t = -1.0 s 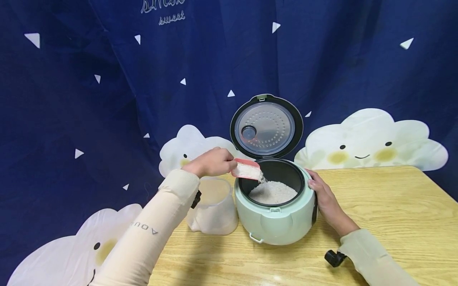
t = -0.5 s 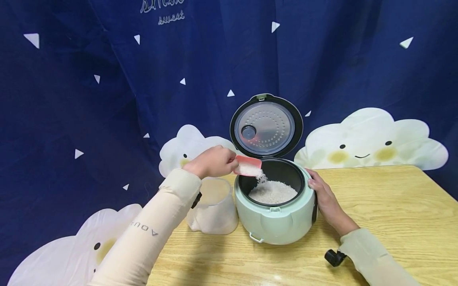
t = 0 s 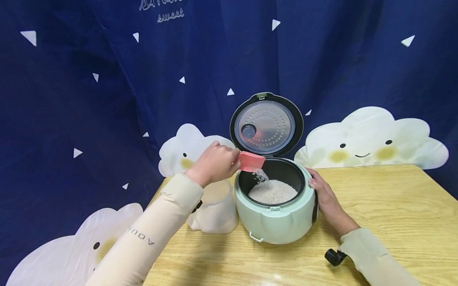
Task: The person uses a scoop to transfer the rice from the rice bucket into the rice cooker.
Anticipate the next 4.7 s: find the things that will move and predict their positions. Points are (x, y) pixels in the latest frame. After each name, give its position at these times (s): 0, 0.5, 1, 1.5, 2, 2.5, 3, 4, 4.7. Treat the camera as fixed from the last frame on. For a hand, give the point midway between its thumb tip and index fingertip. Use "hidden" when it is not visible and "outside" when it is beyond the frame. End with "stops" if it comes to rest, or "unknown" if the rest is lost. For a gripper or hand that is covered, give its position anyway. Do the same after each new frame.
pink plastic rice scoop: (250, 162) (248, 166) (234, 170) (211, 184) (207, 195) (203, 198) (201, 206) (199, 214) (201, 214)
left hand: (237, 161) (235, 165) (220, 171) (196, 183) (195, 194) (195, 196) (200, 202) (202, 204) (204, 205)

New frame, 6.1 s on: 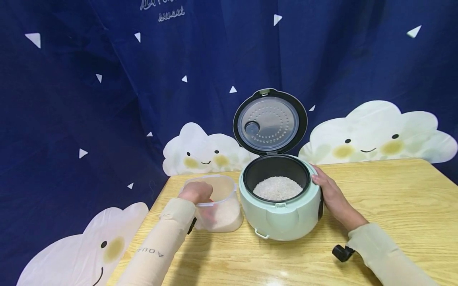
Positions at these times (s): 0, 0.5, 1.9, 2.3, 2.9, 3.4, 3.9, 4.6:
pink plastic rice scoop: (207, 212) (208, 213) (212, 214) (212, 214) (215, 213) (219, 213) (222, 211) (223, 203)
left hand: (210, 203) (211, 203) (213, 204) (213, 206) (219, 207) (221, 206) (221, 206) (215, 198)

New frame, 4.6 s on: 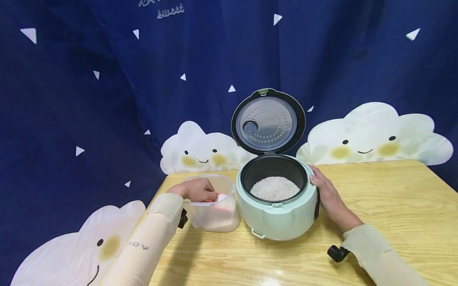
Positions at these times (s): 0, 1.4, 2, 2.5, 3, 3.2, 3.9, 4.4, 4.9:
pink plastic rice scoop: (220, 203) (217, 196) (215, 192) (215, 191) (213, 187) (211, 185) (217, 176) (230, 170) (245, 169)
left hand: (212, 198) (207, 197) (205, 195) (204, 193) (201, 189) (199, 187) (204, 179) (218, 171) (231, 169)

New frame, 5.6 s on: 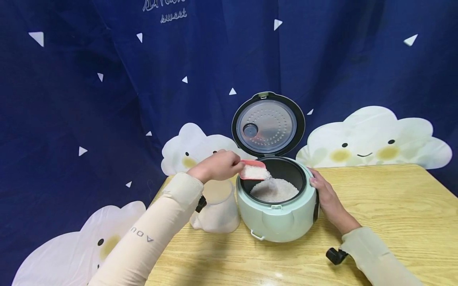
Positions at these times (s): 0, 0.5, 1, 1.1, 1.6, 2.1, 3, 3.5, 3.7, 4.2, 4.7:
pink plastic rice scoop: (253, 171) (256, 170) (258, 167) (256, 166) (239, 166) (208, 167) (198, 189) (199, 191) (199, 192) (200, 197) (200, 202)
left hand: (239, 168) (244, 167) (249, 163) (247, 163) (227, 160) (195, 162) (189, 183) (190, 186) (190, 188) (193, 191) (200, 198)

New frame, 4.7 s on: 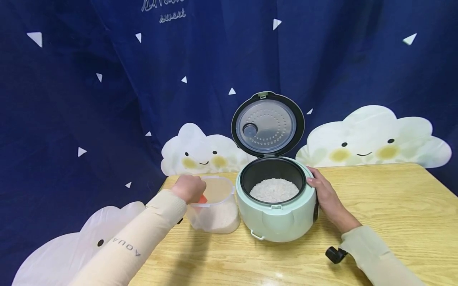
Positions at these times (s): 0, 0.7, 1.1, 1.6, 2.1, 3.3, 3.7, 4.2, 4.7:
pink plastic rice scoop: (200, 203) (202, 208) (203, 211) (204, 211) (204, 212) (209, 212) (213, 213) stops
left hand: (200, 198) (203, 200) (203, 202) (205, 204) (206, 205) (211, 206) (212, 207) (214, 206) (214, 203)

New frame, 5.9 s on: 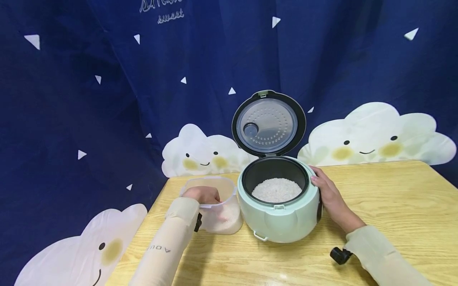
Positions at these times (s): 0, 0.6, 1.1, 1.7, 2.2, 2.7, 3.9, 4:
pink plastic rice scoop: (220, 214) (221, 214) (221, 214) (221, 214) (223, 214) (224, 214) (221, 204) (220, 203)
left hand: (219, 208) (217, 207) (220, 209) (220, 209) (218, 206) (219, 206) (212, 201) (212, 201)

